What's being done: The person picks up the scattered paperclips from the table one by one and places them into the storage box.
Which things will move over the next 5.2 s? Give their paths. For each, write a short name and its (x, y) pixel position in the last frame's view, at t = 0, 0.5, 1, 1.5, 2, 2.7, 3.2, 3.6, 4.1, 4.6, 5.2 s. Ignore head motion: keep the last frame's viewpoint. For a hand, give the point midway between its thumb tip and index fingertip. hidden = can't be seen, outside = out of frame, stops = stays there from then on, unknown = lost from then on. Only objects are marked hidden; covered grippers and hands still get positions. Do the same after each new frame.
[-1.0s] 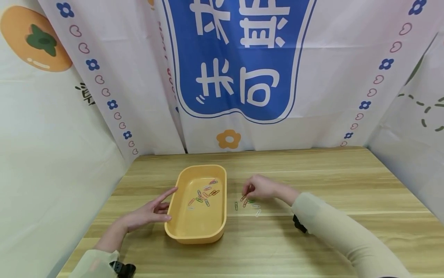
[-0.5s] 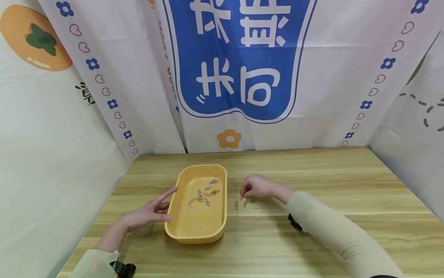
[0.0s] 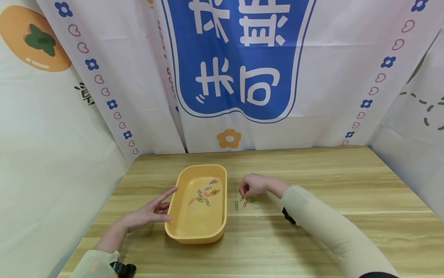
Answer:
red paperclip: (241, 198) (242, 199) (242, 199) (247, 190) (234, 181) (209, 182) (202, 192) (202, 193) stops
right hand: (240, 197) (239, 197) (239, 198) (244, 189) (230, 181) (206, 181) (198, 189) (198, 189) (199, 189) (223, 186) (233, 201)

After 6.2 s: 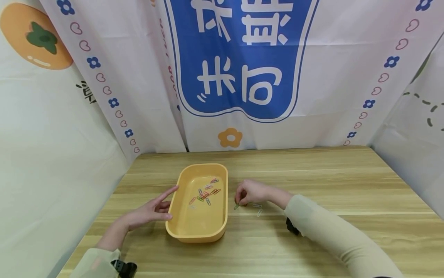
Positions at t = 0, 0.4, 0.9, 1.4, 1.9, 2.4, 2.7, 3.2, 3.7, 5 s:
dark green paperclip: (237, 205) (237, 202) (240, 183) (223, 180) (210, 184) (204, 190) (203, 192) (204, 195) hidden hidden
right hand: (233, 204) (235, 198) (235, 182) (218, 178) (207, 182) (200, 188) (200, 189) (200, 190) (217, 184) (241, 203)

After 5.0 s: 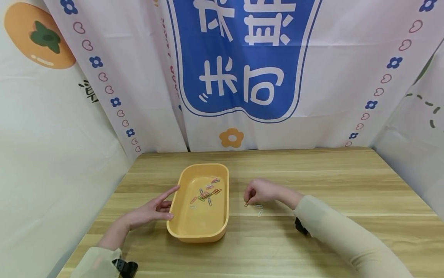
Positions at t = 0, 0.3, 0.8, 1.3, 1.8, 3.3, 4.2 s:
red paperclip: (247, 203) (247, 204) (246, 204) (246, 202) (246, 190) (206, 190) hidden
right hand: (242, 203) (243, 203) (243, 203) (242, 201) (241, 190) (203, 188) (217, 187)

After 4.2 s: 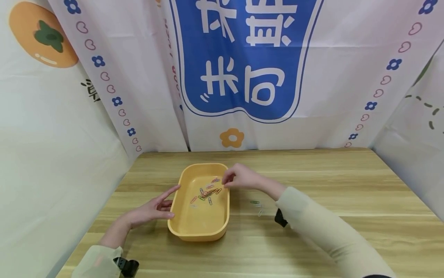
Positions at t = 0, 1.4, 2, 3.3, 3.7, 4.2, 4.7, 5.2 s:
green paperclip: (255, 202) (254, 202) (254, 203) (251, 197) (247, 186) (234, 180) (214, 181) (208, 189)
right hand: (218, 186) (251, 201) (250, 202) (247, 197) (241, 186) (228, 180) (211, 180) (203, 187)

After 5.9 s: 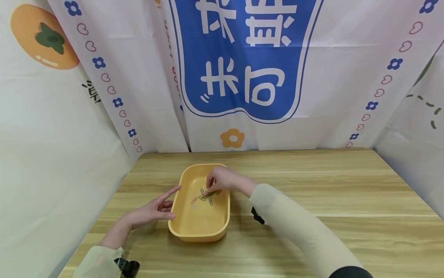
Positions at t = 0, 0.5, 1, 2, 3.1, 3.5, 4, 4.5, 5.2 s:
pale blue paperclip: (259, 207) (259, 207) (259, 207) (259, 207) (247, 185) (232, 181) (214, 182) (209, 183) (203, 194)
right hand: (203, 189) (229, 186) (251, 197) (254, 207) (242, 185) (228, 181) (210, 181) (205, 182) (200, 190)

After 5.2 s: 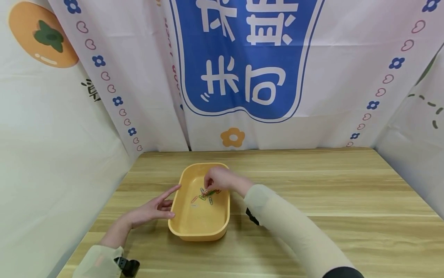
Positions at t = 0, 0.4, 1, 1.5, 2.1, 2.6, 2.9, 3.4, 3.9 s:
white paperclip: (262, 210) (262, 210) (262, 210) (262, 210) (262, 210) (262, 210) (261, 210) (261, 210) (254, 196)
right hand: (201, 190) (205, 186) (240, 189) (254, 207) (255, 210) (257, 210) (257, 210) (257, 210) (250, 197)

